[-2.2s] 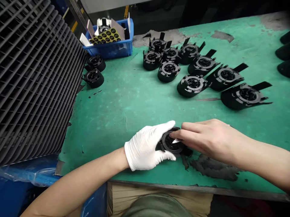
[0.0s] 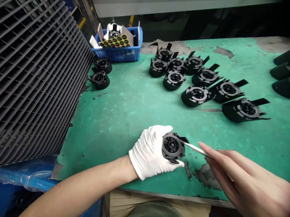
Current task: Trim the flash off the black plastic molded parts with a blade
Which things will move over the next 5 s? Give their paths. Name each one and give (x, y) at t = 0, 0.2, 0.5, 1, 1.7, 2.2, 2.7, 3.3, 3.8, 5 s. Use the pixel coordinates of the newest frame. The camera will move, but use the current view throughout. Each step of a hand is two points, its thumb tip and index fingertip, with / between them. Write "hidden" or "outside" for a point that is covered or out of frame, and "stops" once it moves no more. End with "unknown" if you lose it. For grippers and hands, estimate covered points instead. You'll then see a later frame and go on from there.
round black plastic molded part: (173, 146) (174, 147) (176, 148) (168, 147) (175, 152) (177, 152) stops
metal utility knife: hidden (215, 148) (202, 144) (208, 147) (210, 153) (198, 147) (192, 145) (191, 143) (192, 150) (194, 161)
left hand: (183, 168)/(172, 128) (185, 167)/(172, 127) (186, 173)/(174, 131) (160, 147)/(170, 124) (185, 172)/(176, 130) (186, 178)/(181, 139) (185, 175)/(181, 137) (184, 174)/(182, 138) (188, 175)/(184, 139) (186, 172)/(183, 137)

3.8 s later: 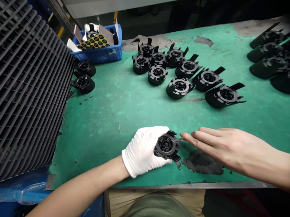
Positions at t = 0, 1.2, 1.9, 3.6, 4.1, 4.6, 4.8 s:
metal utility knife: (180, 140) (181, 150) (181, 146) (183, 146) (182, 145) stops
left hand: (177, 164)/(170, 131) (176, 162)/(169, 129) (174, 156)/(170, 130) (176, 163)/(172, 136) stops
right hand: (198, 142)/(188, 129) (206, 158)/(184, 147) (208, 155)/(185, 142) (210, 148)/(184, 142) (212, 149)/(184, 140) unknown

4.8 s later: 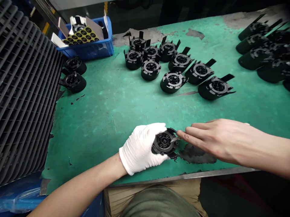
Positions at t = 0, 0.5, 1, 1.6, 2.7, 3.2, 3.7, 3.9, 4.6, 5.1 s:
round black plastic molded part: (164, 143) (165, 143) (165, 141) (166, 142) (167, 151) (166, 148) (163, 143) stops
metal utility knife: (176, 139) (181, 132) (182, 144) (180, 143) (179, 144) (180, 147) (185, 140) (184, 149) (172, 150) (174, 149)
left hand: (173, 156)/(168, 131) (173, 158)/(168, 131) (175, 161)/(160, 144) (174, 157)/(166, 127) (168, 162)/(176, 130) (170, 163)/(172, 125) (178, 167)/(164, 138) (178, 166)/(160, 134) (178, 158)/(162, 144) (172, 152)/(159, 139)
right hand: (202, 134)/(177, 134) (199, 127)/(177, 127) (195, 155)/(183, 142) (210, 158)/(180, 137) (187, 148)/(176, 142) (199, 150)/(177, 143) (197, 144)/(183, 142) (195, 155)/(179, 137) (180, 164)/(172, 146) (190, 163)/(176, 147)

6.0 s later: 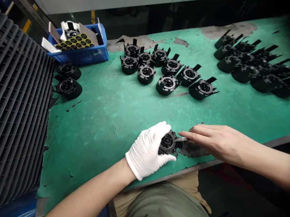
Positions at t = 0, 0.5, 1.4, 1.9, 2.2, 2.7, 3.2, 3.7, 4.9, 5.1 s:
round black plastic molded part: (168, 142) (168, 142) (168, 142) (168, 142) (168, 142) (158, 131) (154, 139) (153, 136) (155, 136) (156, 137)
metal utility knife: (182, 139) (180, 138) (179, 138) (179, 138) (180, 138) (178, 143) (169, 130) (170, 132) stops
left hand: (176, 160)/(169, 125) (173, 157)/(168, 126) (174, 156)/(169, 126) (175, 156)/(169, 126) (175, 156)/(170, 126) (167, 143)/(150, 119) (164, 157)/(150, 131) (164, 160)/(154, 120) (161, 158)/(160, 124) (162, 157)/(161, 122)
right hand: (201, 136)/(178, 134) (195, 134)/(182, 123) (194, 133)/(174, 134) (198, 133)/(175, 136) (190, 133)/(176, 137) (177, 148)/(169, 139) (173, 133)/(165, 123) (178, 135)/(168, 127) (192, 138)/(171, 130) (194, 142)/(172, 130)

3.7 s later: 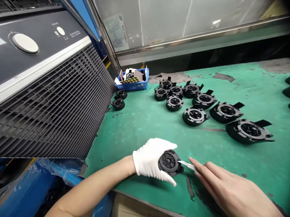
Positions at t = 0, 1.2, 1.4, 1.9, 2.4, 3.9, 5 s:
round black plastic molded part: (169, 163) (172, 164) (172, 164) (173, 164) (173, 161) (177, 162) (177, 161)
metal utility knife: (190, 166) (192, 170) (192, 170) (191, 169) (206, 172) (184, 163) (192, 169)
left hand: (176, 195)/(174, 147) (173, 191)/(179, 153) (175, 190)/(180, 151) (174, 188)/(182, 152) (184, 189)/(172, 156) (185, 180)/(178, 150) (181, 176)/(176, 144)
right hand: (200, 175)/(188, 160) (225, 192)/(190, 163) (229, 200)/(192, 165) (226, 191)/(190, 166) (215, 178)/(194, 162) (203, 176)/(189, 165) (195, 177)/(190, 162)

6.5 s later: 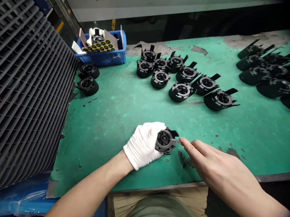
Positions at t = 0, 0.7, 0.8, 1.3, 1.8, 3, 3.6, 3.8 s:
round black plastic molded part: (164, 140) (163, 138) (164, 140) (163, 141) (164, 140) (161, 135) stops
metal utility knife: (178, 142) (177, 139) (192, 137) (174, 146) (172, 142) (187, 133) (181, 134) (188, 140)
left hand: (170, 147)/(164, 128) (171, 150)/(161, 127) (173, 157)/(158, 131) (176, 158)/(165, 128) (172, 151)/(166, 129) (169, 151)/(156, 117) (160, 148)/(157, 118) (155, 145)/(163, 126)
right hand: (206, 157)/(180, 139) (196, 142)/(179, 137) (197, 145)/(184, 135) (188, 151)/(175, 143) (193, 151)/(175, 143) (190, 138)/(181, 129) (183, 140)/(177, 132) (186, 147)/(180, 134)

